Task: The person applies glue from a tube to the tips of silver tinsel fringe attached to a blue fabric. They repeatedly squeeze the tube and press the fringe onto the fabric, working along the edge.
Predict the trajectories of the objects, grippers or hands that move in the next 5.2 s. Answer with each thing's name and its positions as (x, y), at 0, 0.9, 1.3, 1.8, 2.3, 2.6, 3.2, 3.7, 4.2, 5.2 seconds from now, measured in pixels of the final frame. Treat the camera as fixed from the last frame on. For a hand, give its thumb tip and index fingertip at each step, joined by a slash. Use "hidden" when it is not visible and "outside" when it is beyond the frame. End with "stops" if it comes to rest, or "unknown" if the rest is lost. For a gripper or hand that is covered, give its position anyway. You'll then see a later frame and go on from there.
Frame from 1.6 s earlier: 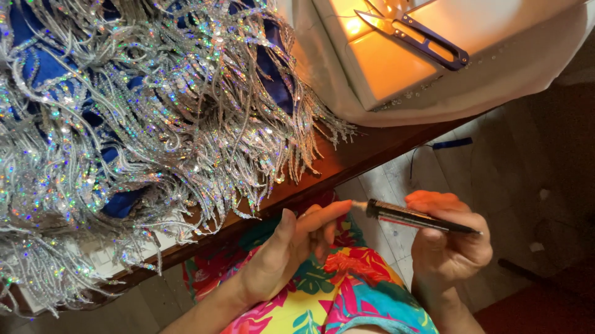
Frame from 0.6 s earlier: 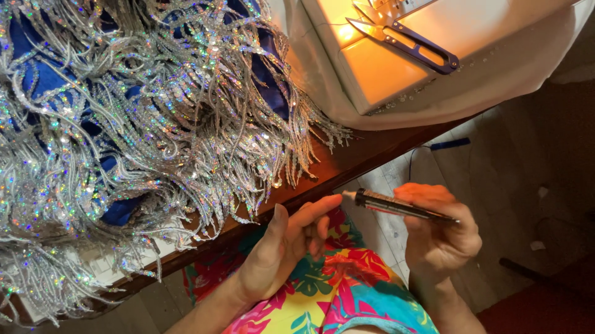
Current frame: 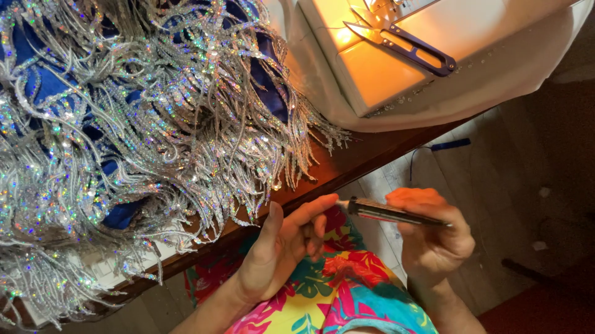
black glue tube: (394, 214) (370, 184) (308, 154) (307, 148) (306, 149) (307, 150) (305, 149) (305, 150) (354, 172) (365, 169)
left hand: (271, 204)/(336, 199) (337, 226)/(311, 167) (339, 233)/(312, 164) (353, 255)/(329, 192) (349, 238)/(314, 174) (349, 241)/(314, 178) (347, 238)/(315, 173) (350, 259)/(321, 213) (328, 245)/(297, 201) (313, 240)/(292, 209)
right hand: (403, 224)/(411, 213) (401, 163)/(374, 149) (318, 134)/(303, 136) (317, 130)/(305, 132) (316, 131)/(301, 130) (318, 132)/(308, 136) (313, 131)/(293, 126) (316, 131)/(298, 131) (374, 157)/(352, 150) (393, 161)/(381, 152)

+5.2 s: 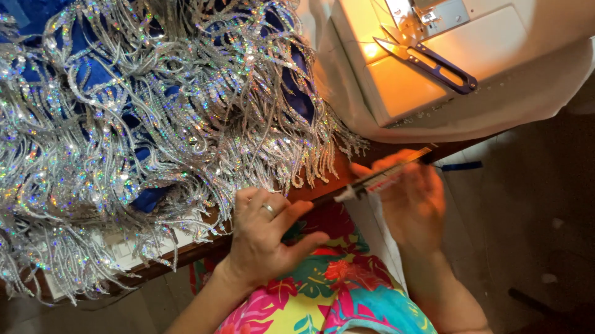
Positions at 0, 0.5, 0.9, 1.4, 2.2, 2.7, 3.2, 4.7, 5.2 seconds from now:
black glue tube: (383, 175) (399, 213) (397, 218) (404, 197) (351, 152) (347, 151) (346, 152) (429, 201) (390, 207)
left hand: (328, 239)/(309, 208) (274, 211)/(339, 202) (277, 212)/(337, 200) (286, 221)/(337, 203) (353, 232)/(320, 187) (355, 235)/(325, 180) (358, 231)/(315, 198) (309, 219)/(302, 216) (342, 256)/(344, 148)
right hand: (412, 169)/(400, 161) (415, 225)/(417, 210) (411, 233)/(413, 215) (429, 201)/(434, 194) (371, 138)/(354, 140) (367, 137)/(349, 139) (365, 138)/(345, 143) (457, 187)/(430, 196) (412, 188)/(391, 189)

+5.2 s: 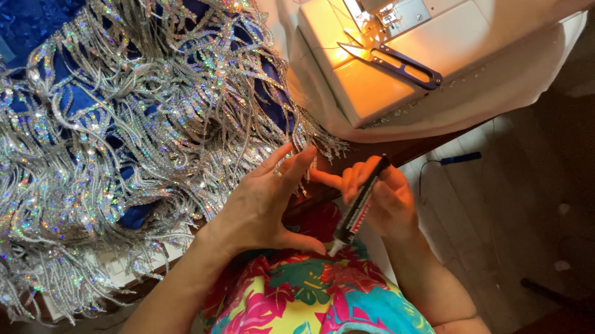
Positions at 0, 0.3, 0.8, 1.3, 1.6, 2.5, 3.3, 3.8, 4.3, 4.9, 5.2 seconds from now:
black glue tube: (360, 203) (347, 199) (394, 209) (423, 192) (424, 181) (361, 179) (397, 207) (391, 206) (446, 180) (347, 165) (337, 155)
left hand: (322, 256)/(311, 150) (319, 249)/(301, 150) (317, 260)/(297, 155) (334, 244)/(329, 154) (341, 237)/(333, 155) (334, 238)/(323, 158) (268, 193)/(338, 190) (273, 195)/(338, 188) (368, 236)/(347, 161) (371, 218)/(344, 169) (368, 219)/(333, 143)
right hand: (378, 184)/(361, 186) (363, 181)/(346, 186) (412, 187)/(393, 197) (452, 173)/(425, 182) (451, 172)/(429, 170) (383, 161)/(368, 159) (414, 219)/(418, 205) (403, 219)/(409, 203) (470, 179)/(463, 172) (350, 138)/(339, 151) (343, 132)/(328, 148)

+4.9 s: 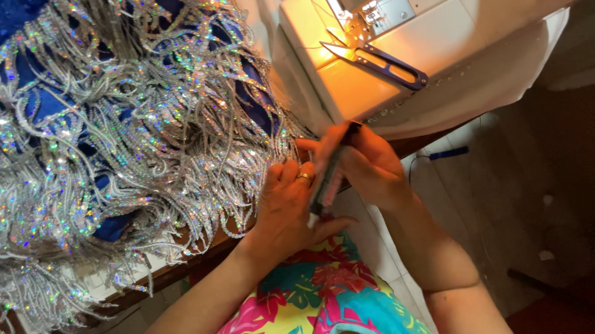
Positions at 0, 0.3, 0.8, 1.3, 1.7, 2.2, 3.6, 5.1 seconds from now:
black glue tube: (333, 173) (322, 162) (377, 179) (345, 172) (347, 171) (345, 171) (338, 169) (329, 171)
left hand: (359, 223)/(331, 174) (356, 223)/(319, 147) (344, 230)/(311, 171) (347, 219)/(314, 177) (334, 223)/(299, 160) (337, 221)/(303, 164) (348, 234)/(305, 190) (345, 237)/(303, 208)
right hand: (335, 145)/(324, 158) (328, 140)/(313, 155) (389, 151)/(373, 164) (354, 149)/(340, 160) (355, 148)/(343, 159) (354, 148)/(341, 160) (347, 145)/(332, 159) (330, 152)/(320, 172)

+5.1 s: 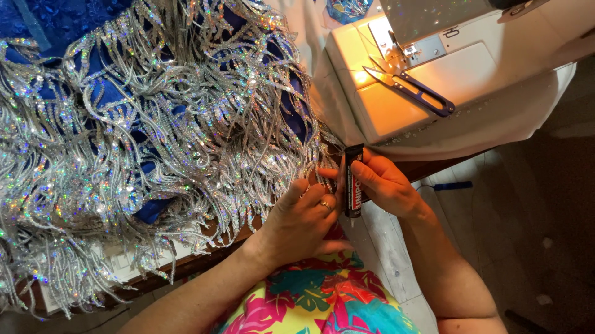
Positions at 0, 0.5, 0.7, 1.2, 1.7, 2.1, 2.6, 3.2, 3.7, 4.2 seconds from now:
black glue tube: (353, 184) (356, 183) (366, 192) (418, 236) (432, 228) (425, 227) (411, 199) (421, 196) (391, 215) (395, 215)
left hand: (360, 250)/(322, 218) (356, 270)/(328, 234) (348, 257)/(344, 247) (315, 212)/(290, 212) (368, 204)/(344, 163) (353, 236)/(321, 199) (353, 230)/(359, 163) (349, 251)/(356, 164) (334, 240)/(328, 169) (338, 251)/(348, 170)
right hand: (356, 166)/(344, 184) (356, 164)/(346, 182) (367, 173)/(357, 189) (428, 211)/(410, 222) (445, 204)/(428, 212) (442, 204)/(423, 211) (433, 182)/(411, 186) (442, 181)/(418, 185) (404, 199)/(386, 203) (405, 202)/(386, 209)

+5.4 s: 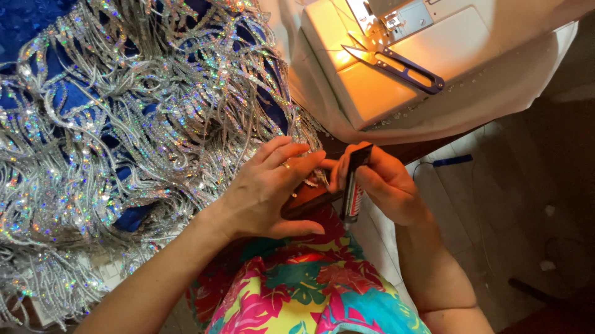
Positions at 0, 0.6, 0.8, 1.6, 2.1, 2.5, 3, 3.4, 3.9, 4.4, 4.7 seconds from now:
black glue tube: (354, 186) (377, 195) (373, 205) (351, 202) (356, 205) (368, 202) (360, 205) (364, 197) (387, 195) (403, 214) (397, 216)
left hand: (323, 236)/(322, 157) (325, 223)/(325, 148) (326, 229)/(325, 158) (324, 234)/(316, 150) (322, 230)/(323, 155) (317, 239)/(314, 164) (319, 240)/(313, 169) (320, 234)/(315, 164) (321, 230)/(313, 159) (269, 200)/(332, 202) (266, 201)/(329, 202)
right hand: (360, 169)/(346, 176) (387, 179)/(369, 184) (380, 193)/(364, 198) (352, 188)/(339, 191) (357, 193)/(344, 198) (373, 189)/(357, 196) (365, 192)/(350, 198) (368, 183)/(356, 187) (402, 180)/(383, 181) (420, 222)/(418, 208) (408, 226)/(414, 212)

